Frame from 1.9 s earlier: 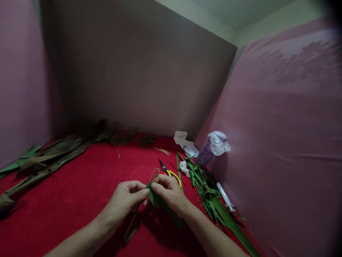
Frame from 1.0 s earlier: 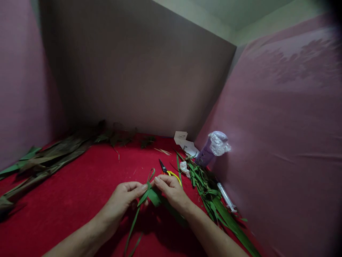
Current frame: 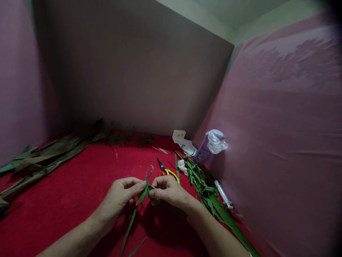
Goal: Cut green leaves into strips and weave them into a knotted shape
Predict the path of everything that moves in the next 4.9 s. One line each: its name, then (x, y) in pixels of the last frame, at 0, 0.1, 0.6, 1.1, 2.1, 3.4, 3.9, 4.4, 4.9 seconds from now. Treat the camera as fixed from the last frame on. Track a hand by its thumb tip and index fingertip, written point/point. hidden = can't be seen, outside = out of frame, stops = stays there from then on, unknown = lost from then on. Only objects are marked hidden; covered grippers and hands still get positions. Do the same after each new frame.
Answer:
knotted green leaf strip: (148, 186) (147, 187) (147, 187) (142, 183) (141, 181) (144, 185) stops
left hand: (146, 183)/(145, 192) (146, 184)/(145, 192) (147, 184)/(147, 191) (142, 178)/(142, 188) (141, 176)/(138, 185) (148, 186)/(146, 190) (149, 190)/(148, 193) (151, 192)/(148, 198) (146, 190)/(146, 197)
right hand: (149, 194)/(155, 196) (148, 194)/(155, 197) (148, 194)/(154, 195) (153, 188)/(151, 186) (150, 188)/(145, 186) (151, 191)/(147, 193) (152, 192)/(150, 194) (149, 194)/(150, 194) (155, 185)/(152, 186)

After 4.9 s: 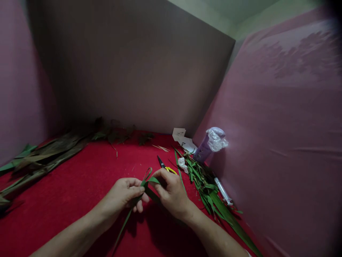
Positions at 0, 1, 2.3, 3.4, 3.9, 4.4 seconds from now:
knotted green leaf strip: (145, 185) (148, 187) (124, 167) (124, 166) (125, 150) (129, 156)
left hand: (147, 188)/(146, 195) (149, 190)/(148, 197) (128, 167)/(127, 169) (127, 166)/(126, 166) (125, 148)/(127, 149) (132, 155)/(129, 154)
right hand: (155, 183)/(153, 184) (156, 178)/(155, 179) (164, 206)/(159, 205) (131, 206)/(129, 205) (120, 225)/(125, 226) (128, 213)/(131, 216)

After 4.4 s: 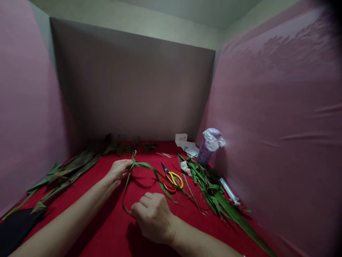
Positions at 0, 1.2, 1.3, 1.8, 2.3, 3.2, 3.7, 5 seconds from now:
knotted green leaf strip: (134, 163) (134, 182) (134, 182) (118, 174) (122, 176) (132, 180) (136, 182) (137, 186)
left hand: (136, 163)/(134, 162) (135, 180)/(135, 182) (134, 180)/(134, 183) (120, 173)/(120, 174) (123, 174)/(123, 176) (135, 181)/(134, 183) (138, 184)/(138, 182) (139, 187)/(136, 191)
right hand: (135, 212)/(138, 215) (145, 187)/(141, 184) (146, 186)/(142, 184) (176, 171)/(173, 173) (184, 172)/(178, 168) (135, 187)/(136, 186) (141, 183)/(142, 188) (143, 185)/(141, 186)

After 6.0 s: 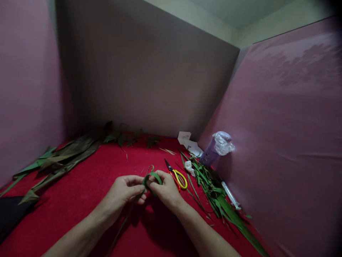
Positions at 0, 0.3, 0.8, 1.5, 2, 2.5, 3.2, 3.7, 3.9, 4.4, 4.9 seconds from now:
knotted green leaf strip: (145, 183) (145, 184) (144, 183) (141, 183) (140, 184) (142, 191) (140, 187) (144, 187) stops
left hand: (148, 187)/(149, 184) (151, 189)/(149, 187) (147, 181)/(145, 184) (144, 181)/(141, 185) (142, 185)/(141, 186) (144, 191)/(142, 194) (143, 185)/(141, 188) (146, 185)/(144, 188) (147, 186)/(145, 190) (147, 184)/(145, 189) (148, 183)/(145, 187)
right hand: (150, 183)/(151, 184) (149, 185)/(151, 186) (149, 181)/(152, 173) (156, 177)/(152, 175) (158, 175)/(156, 177) (160, 176)/(154, 176) (158, 175)/(159, 177) (154, 177)/(153, 181) (152, 179)/(150, 180) (152, 180)/(150, 179) (151, 182)/(148, 186)

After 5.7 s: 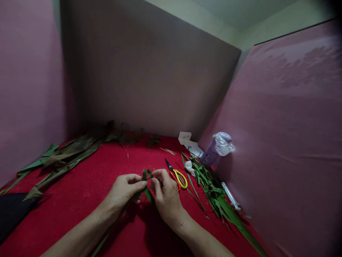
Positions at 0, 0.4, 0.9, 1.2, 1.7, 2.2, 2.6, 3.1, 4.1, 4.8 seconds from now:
knotted green leaf strip: (145, 183) (144, 184) (146, 184) (147, 184) (145, 185) (147, 186) (149, 185) (149, 186) (147, 189) (144, 192)
left hand: (149, 181)/(146, 186) (149, 181)/(145, 184) (150, 182)/(147, 186) (151, 183)/(148, 186) (151, 183)/(148, 186) (148, 188)/(145, 191) (151, 184)/(148, 188) (151, 180)/(148, 188) (151, 181)/(146, 190) (148, 187)/(147, 194)
right hand: (155, 180)/(152, 177) (155, 178)/(154, 179) (154, 178)/(155, 179) (154, 181)/(151, 182) (153, 185)/(148, 186) (148, 184)/(147, 177) (154, 180)/(151, 177) (158, 176)/(155, 173) (162, 173)/(158, 176) (160, 176)/(152, 176)

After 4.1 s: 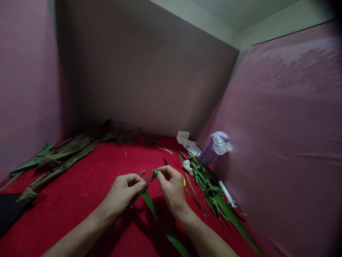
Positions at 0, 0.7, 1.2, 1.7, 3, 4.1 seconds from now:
knotted green leaf strip: (145, 188) (142, 191) (141, 183) (134, 181) (142, 188) (144, 187)
left hand: (149, 181)/(144, 189) (146, 186)/(145, 193) (144, 177)/(140, 184) (136, 171)/(134, 177) (146, 180)/(142, 189) (146, 181)/(141, 189)
right hand: (159, 172)/(156, 175) (158, 175)/(149, 175) (160, 166)/(153, 170) (148, 185)/(148, 177) (153, 177)/(152, 176) (147, 181)/(151, 173)

